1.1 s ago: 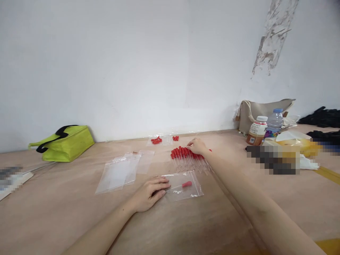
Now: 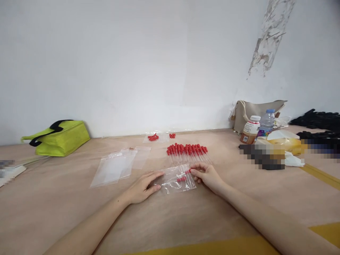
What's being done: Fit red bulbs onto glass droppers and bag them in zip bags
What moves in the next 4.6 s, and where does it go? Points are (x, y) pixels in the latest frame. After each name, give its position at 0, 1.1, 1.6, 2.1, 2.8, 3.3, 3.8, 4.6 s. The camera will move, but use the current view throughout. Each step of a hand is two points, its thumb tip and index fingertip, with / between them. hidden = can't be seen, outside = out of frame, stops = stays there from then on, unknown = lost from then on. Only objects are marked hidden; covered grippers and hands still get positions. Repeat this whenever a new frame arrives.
glass dropper with red bulb: (182, 175) (176, 180) (176, 180) (176, 180) (176, 180) (176, 180) (176, 180) hidden
glass dropper with red bulb: hidden hidden (204, 161) (196, 165) (178, 176) (175, 177) (175, 177) hidden
glass dropper with red bulb: hidden hidden hidden hidden hidden (199, 152) (196, 150) (203, 163)
left hand: (160, 186)/(166, 174) (159, 187)/(169, 183) (160, 187)/(168, 179) (160, 187)/(168, 179) (160, 187)/(168, 175) (161, 187)/(167, 176) (161, 187)/(168, 177) (160, 187)/(168, 180)
right hand: (191, 171)/(192, 169) (184, 148)/(186, 148) (202, 153)/(209, 147) (196, 162)/(202, 159) (190, 173)/(186, 172) (199, 149)/(198, 150) (192, 146)/(194, 147) (202, 159)/(207, 157)

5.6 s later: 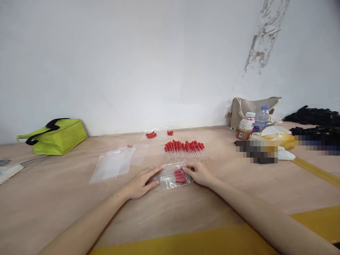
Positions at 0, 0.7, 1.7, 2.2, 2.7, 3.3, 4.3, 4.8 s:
clear zip bag: (174, 176) (177, 176) (176, 175) (176, 175) (169, 182) (158, 167) (154, 153) (154, 153)
clear zip bag: (139, 154) (139, 154) (139, 154) (139, 154) (139, 154) (139, 154) (139, 146) (172, 179)
glass dropper with red bulb: hidden (188, 148) (188, 163) (175, 172) hidden hidden hidden hidden
left hand: (158, 181)/(164, 168) (158, 182)/(166, 176) (158, 182)/(166, 174) (158, 182)/(166, 173) (154, 174)/(162, 169) (163, 179)/(168, 171) (141, 150)/(142, 150) (163, 194)/(170, 178)
right hand: (183, 170)/(183, 171) (185, 145)/(187, 143) (192, 158)/(196, 156) (185, 168)/(184, 171) (181, 177)/(184, 172) (183, 174)/(186, 174) (183, 175)/(185, 174) (190, 175)/(187, 173)

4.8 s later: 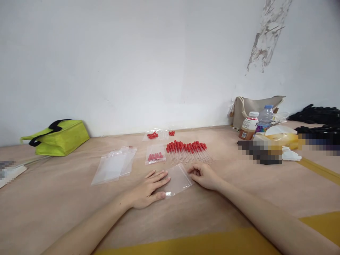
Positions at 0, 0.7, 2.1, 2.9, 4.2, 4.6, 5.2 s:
glass dropper with red bulb: hidden hidden (194, 147) (187, 172) (179, 182) stops
glass dropper with red bulb: hidden hidden hidden hidden (180, 149) (203, 158) (197, 164)
left hand: (165, 195)/(172, 179) (161, 190)/(172, 178) stops
right hand: (192, 175)/(189, 174) (194, 205)/(180, 188) (193, 146)/(194, 138) (192, 173)/(194, 170) (179, 147)/(180, 143) (204, 155)/(207, 147) (199, 161)/(202, 158)

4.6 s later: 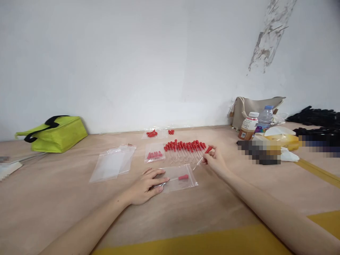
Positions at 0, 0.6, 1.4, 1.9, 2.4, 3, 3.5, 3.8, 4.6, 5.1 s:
glass dropper with red bulb: (203, 157) (197, 163) (177, 180) (178, 180) (178, 180) (178, 180) hidden hidden hidden hidden
glass dropper with red bulb: hidden hidden hidden (201, 147) (202, 152) (203, 160) (189, 170) (183, 174) (177, 176) (177, 176)
left hand: (162, 188)/(170, 180) (163, 187)/(170, 176) (162, 187)/(170, 177) (162, 187)/(170, 178) (162, 187)/(170, 178) (162, 187)/(170, 177) (163, 187)/(169, 172) (163, 187)/(170, 172) (162, 186)/(163, 182) (162, 187)/(168, 178)
right hand: (203, 154)/(207, 147) (199, 161)/(202, 158) (192, 176)/(189, 178) (197, 147)/(198, 144) unknown

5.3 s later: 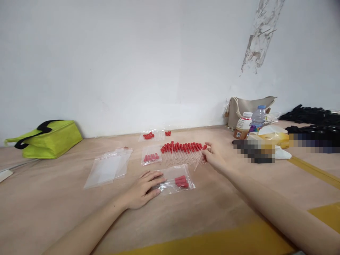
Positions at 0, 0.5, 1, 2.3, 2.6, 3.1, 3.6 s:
glass dropper with red bulb: (201, 156) (186, 170) (175, 176) (172, 172) (172, 172) (172, 172) hidden
glass dropper with red bulb: hidden hidden hidden (203, 148) (201, 156) (184, 169) (175, 175)
right hand: (203, 150)/(203, 144) (192, 166)/(193, 164) (185, 172)/(183, 172) (201, 150)/(204, 139) (198, 158)/(204, 146) (190, 165)/(190, 163) (188, 167)/(187, 165)

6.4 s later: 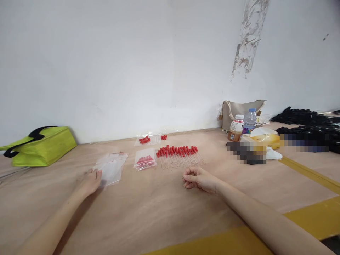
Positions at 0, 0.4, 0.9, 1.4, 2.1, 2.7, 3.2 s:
clear zip bag: (101, 169) (168, 192) (169, 186) stops
glass dropper with red bulb: hidden hidden hidden (174, 147) (191, 169) (178, 182) (169, 187)
left hand: (103, 168)/(101, 171) (154, 206)/(162, 184) (161, 205)/(165, 183) (158, 199)/(162, 179) (155, 197)/(162, 184) stops
right hand: (184, 177)/(187, 177) (189, 169)/(190, 170) (169, 146)/(170, 147) (177, 134)/(177, 141) (198, 155)/(200, 160) (186, 181)/(187, 176) (180, 187)/(184, 179)

